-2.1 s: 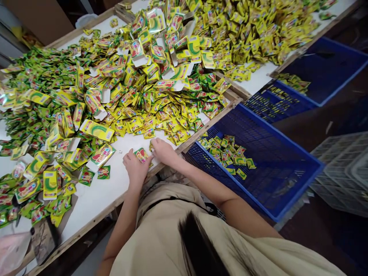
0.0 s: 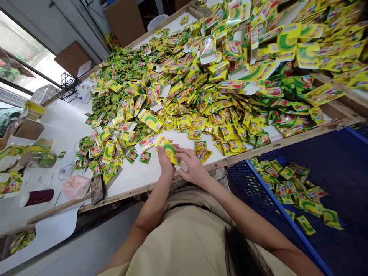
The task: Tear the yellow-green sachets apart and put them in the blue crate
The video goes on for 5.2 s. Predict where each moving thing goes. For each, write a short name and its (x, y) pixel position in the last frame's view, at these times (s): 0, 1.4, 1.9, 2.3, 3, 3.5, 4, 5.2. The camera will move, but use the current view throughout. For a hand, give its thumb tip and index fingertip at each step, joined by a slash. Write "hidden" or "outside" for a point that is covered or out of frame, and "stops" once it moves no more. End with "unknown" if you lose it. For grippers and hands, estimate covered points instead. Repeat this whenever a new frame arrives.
small yellow-green carton: (168, 150) (174, 155) (182, 155) (183, 155) (187, 154) (187, 154) (185, 161) (186, 160)
bunch of yellow-green sachets: (201, 150) (202, 149) (200, 149) (199, 145) (185, 145) (186, 145) (186, 146) (186, 151)
left hand: (157, 146)/(171, 144) (178, 150)/(174, 143) (193, 162)/(178, 147) (195, 161)/(179, 148) (196, 159)/(182, 148) (199, 161)/(183, 150) (194, 163)/(190, 152) (197, 166)/(192, 161)
right hand: (180, 167)/(174, 158) (203, 153)/(203, 155) (200, 152)/(199, 148) (200, 140)/(205, 139) (194, 143)/(182, 138) (194, 143)/(183, 141) (192, 141)/(185, 138) (195, 145)/(181, 146)

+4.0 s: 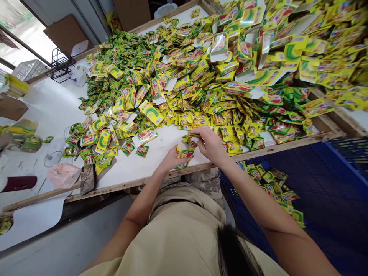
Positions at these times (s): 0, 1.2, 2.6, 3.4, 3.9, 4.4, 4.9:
bunch of yellow-green sachets: (189, 141) (188, 146) (184, 146) (185, 144) (184, 143) (181, 149) (180, 151)
left hand: (193, 159)/(189, 149) (196, 162)/(191, 157) (194, 158)/(193, 152) (192, 154)/(193, 151) (193, 156)/(193, 151) (192, 157)/(189, 154) (192, 159)/(189, 155)
right hand: (195, 137)/(189, 133) (197, 141)/(183, 142) (183, 138)/(177, 140) (193, 139)/(184, 140) (188, 140)/(178, 138) (189, 143)/(177, 141) (187, 149)/(179, 153)

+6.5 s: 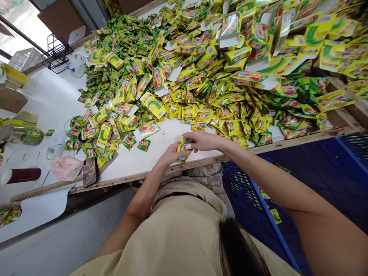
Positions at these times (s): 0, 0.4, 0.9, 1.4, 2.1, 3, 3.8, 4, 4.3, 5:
small yellow-green carton: (183, 151) (183, 152) (184, 151) (183, 148) (185, 145) (187, 145) (189, 144) (190, 146) (188, 151) (186, 149)
left hand: (192, 154)/(189, 148) (191, 155)/(188, 149) (191, 155)/(189, 149) (185, 158)/(183, 145) (181, 152)/(178, 146) (180, 151)/(180, 145) (189, 152)/(185, 136) (194, 152)/(190, 146) (194, 155)/(188, 147) (193, 150)/(187, 142)
right hand: (191, 148)/(187, 147) (189, 147)/(186, 146) (188, 149)/(188, 149) (189, 144)/(189, 142) (189, 143)/(193, 140) (193, 143)/(196, 142) (196, 139)/(194, 135) (196, 141)/(191, 137) (192, 147)/(184, 144) (191, 139)/(189, 137)

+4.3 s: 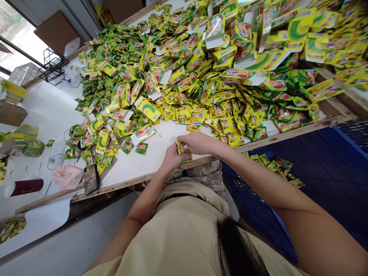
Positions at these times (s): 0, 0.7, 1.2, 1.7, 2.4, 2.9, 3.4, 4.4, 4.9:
left hand: (190, 155)/(184, 147) (189, 151)/(183, 143) (190, 153)/(184, 145) (176, 138)/(186, 142) (177, 143)/(176, 142) (180, 144)/(178, 143) (178, 142)/(177, 143) (171, 145)/(168, 137) (184, 148)/(181, 142)
right hand: (188, 147)/(180, 145) (186, 140)/(184, 138) (186, 141)/(186, 138) (182, 141)/(184, 139) (182, 144)/(182, 143) (181, 143)/(183, 142) (181, 143)/(183, 143) (185, 152)/(181, 146) (189, 148)/(185, 146)

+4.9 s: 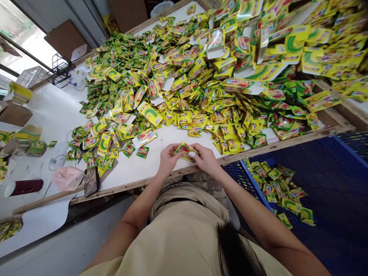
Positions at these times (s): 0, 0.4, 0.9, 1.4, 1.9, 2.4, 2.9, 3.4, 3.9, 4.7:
small yellow-green carton: (186, 152) (265, 173) hidden hidden hidden hidden hidden hidden hidden hidden
small green sachet: (143, 152) (143, 152) (160, 156) (154, 154) (161, 154) (168, 154) (167, 151) (175, 149) (175, 150) (185, 149)
bunch of yellow sachets: hidden hidden hidden (196, 137) (180, 149) (175, 148) (171, 147) (177, 146) (177, 148) (187, 146)
left hand: (186, 152)/(183, 146) (165, 150)/(165, 147) (161, 156)/(161, 153) (160, 155)/(152, 148) (157, 146)/(159, 146) (163, 144)/(164, 148) (163, 143)/(163, 147) (170, 146)/(168, 148) (169, 148)/(168, 151) (154, 148)/(154, 151)
right hand: (191, 153)/(187, 150) (269, 174)/(266, 168) (198, 136)/(193, 132) (200, 136)/(197, 133) (181, 147)/(186, 146) (175, 153)/(180, 151) (175, 152)/(176, 145) (176, 149)/(180, 146) (172, 153)/(178, 150) (180, 149)/(187, 147)

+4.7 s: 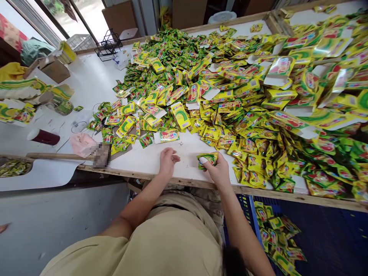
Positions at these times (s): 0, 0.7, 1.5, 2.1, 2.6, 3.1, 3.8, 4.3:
small green sachet: (206, 160) (222, 163) (208, 155) (206, 154) (207, 154) (208, 155) (206, 156) (204, 156)
bunch of yellow sachets: (208, 158) (224, 161) (211, 153) (207, 152) (208, 152) (209, 153) (206, 154) (205, 154)
small yellow-green carton: (168, 136) (189, 155) (200, 169) stops
left hand: (174, 147)/(172, 150) (190, 158)/(184, 155) (205, 165)/(203, 161) (202, 164)/(202, 158) (202, 164)/(201, 154) stops
right hand: (200, 158)/(208, 159) (217, 160)/(223, 158) (213, 159)/(211, 156) (211, 155)/(205, 148) (208, 156)/(207, 151) (214, 155)/(212, 156) (214, 155)/(204, 152) (210, 154)/(202, 153)

